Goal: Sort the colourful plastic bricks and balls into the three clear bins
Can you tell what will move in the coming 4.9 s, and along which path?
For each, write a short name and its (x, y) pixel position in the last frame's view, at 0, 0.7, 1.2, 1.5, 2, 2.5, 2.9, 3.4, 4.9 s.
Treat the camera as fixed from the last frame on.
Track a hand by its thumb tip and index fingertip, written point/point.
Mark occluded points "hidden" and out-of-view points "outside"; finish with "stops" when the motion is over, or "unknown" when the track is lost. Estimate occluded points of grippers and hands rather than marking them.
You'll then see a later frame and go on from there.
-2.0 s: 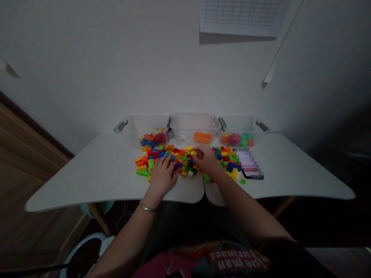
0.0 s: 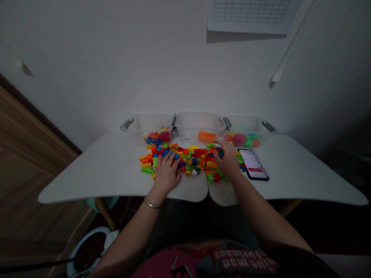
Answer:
small white brick: hidden hidden hidden hidden hidden hidden (180, 144) (181, 147) (244, 133)
left hand: (178, 170)/(181, 159) (176, 165)/(168, 153) (170, 163)/(162, 150) (171, 163)/(164, 154) (167, 162)/(156, 153) (169, 162)/(162, 154) stops
right hand: (215, 150)/(212, 142) (194, 170)/(189, 160) (190, 165)/(185, 156) (183, 151)/(178, 147) (176, 144)/(173, 145) (181, 146)/(180, 148) (182, 147)/(180, 146) (180, 148)/(180, 149) (239, 132)/(239, 126)

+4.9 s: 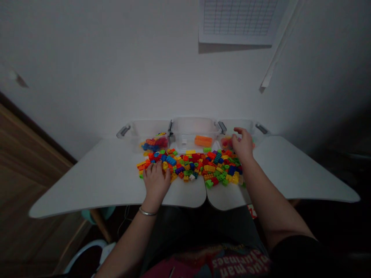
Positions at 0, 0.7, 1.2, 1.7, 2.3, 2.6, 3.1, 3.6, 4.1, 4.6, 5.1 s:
small light blue brick: hidden hidden hidden hidden hidden hidden hidden (154, 150) (184, 166) (195, 171) (231, 144)
left hand: (168, 169)/(161, 161) (168, 170)/(163, 160) (147, 153)/(146, 151) (150, 155)/(147, 152) (145, 157)/(141, 156) (153, 158)/(148, 152) (156, 157)/(156, 154) (152, 153)/(151, 151) (185, 170)/(182, 165) (184, 170)/(181, 160) (169, 173)/(161, 161)
right hand: (234, 136)/(233, 130) (204, 171)/(200, 165) (202, 170)/(200, 167) (203, 171)/(200, 167) (203, 171)/(199, 168) (203, 171)/(199, 168) (204, 172)/(198, 168) (203, 171)/(198, 168) (201, 172)/(198, 164) (197, 174)/(192, 168) (231, 148)/(230, 142)

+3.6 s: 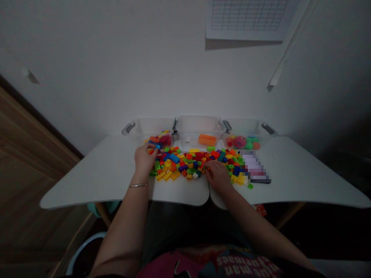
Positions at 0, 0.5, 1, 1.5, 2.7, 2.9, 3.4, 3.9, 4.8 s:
small light blue brick: (158, 147) (188, 164) (198, 169) (236, 143) (234, 145) stops
long yellow brick: hidden hidden hidden hidden hidden hidden hidden (219, 159) (222, 123)
left hand: (157, 149)/(155, 148) (189, 168)/(186, 162) (188, 168)/(185, 158) (172, 170)/(165, 158) (177, 169)/(173, 159) stops
right hand: (207, 170)/(202, 166) (205, 170)/(202, 162) (200, 172)/(196, 165) (236, 146)/(235, 141) (232, 143)/(230, 138) (216, 164)/(213, 160) (214, 169)/(211, 164) (221, 162)/(220, 154) (220, 127)/(221, 120)

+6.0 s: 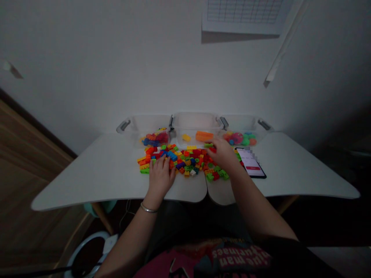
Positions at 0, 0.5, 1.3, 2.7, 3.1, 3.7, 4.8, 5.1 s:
small lime green brick: hidden hidden hidden hidden hidden (174, 173) (150, 130) hidden
left hand: (173, 167)/(169, 158) (173, 168)/(170, 158) (173, 168)/(170, 158) (173, 168)/(170, 158) (177, 171)/(180, 162) (178, 172)/(179, 171) (151, 132)/(151, 125) (153, 132)/(156, 129)
right hand: (206, 149)/(205, 143) (204, 167)/(204, 163) (203, 165)/(202, 161) (198, 161)/(198, 160) (194, 167)/(193, 166) (196, 171)/(194, 169) (201, 170)/(199, 169) (201, 170)/(198, 169)

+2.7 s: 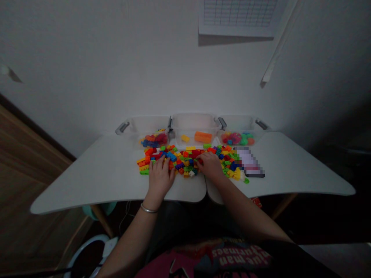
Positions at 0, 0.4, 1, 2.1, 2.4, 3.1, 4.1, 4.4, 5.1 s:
small lime green brick: hidden hidden (173, 173) (149, 131) hidden hidden hidden hidden hidden
small red brick: hidden hidden hidden hidden hidden hidden (204, 168) (224, 150) (233, 130)
left hand: (173, 168)/(170, 158) (177, 171)/(179, 162) (178, 172)/(178, 172) (150, 133)/(150, 126) (152, 133)/(155, 130) (169, 158)/(165, 146) (171, 167)/(165, 156) (173, 168)/(167, 154) (173, 168)/(169, 157)
right hand: (197, 161)/(197, 160) (193, 167)/(192, 166) (195, 171)/(193, 169) (200, 170)/(198, 169) (200, 170)/(198, 169) (201, 168)/(198, 168) (203, 168)/(200, 167) (220, 150)/(217, 148) (236, 133)/(229, 128)

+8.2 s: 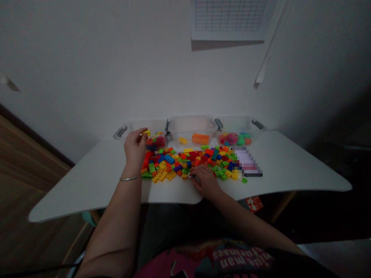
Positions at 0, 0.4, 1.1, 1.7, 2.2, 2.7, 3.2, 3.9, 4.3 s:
small pale orange piece: hidden hidden hidden (163, 167) (162, 164) (160, 160) (146, 139) hidden hidden
left hand: (145, 136)/(146, 130) (154, 146)/(151, 134) (158, 157)/(157, 147) (163, 168)/(166, 161) (162, 168)/(164, 166) (162, 162)/(161, 160) (149, 138)/(152, 132) (156, 145)/(154, 132) (163, 153)/(163, 146)

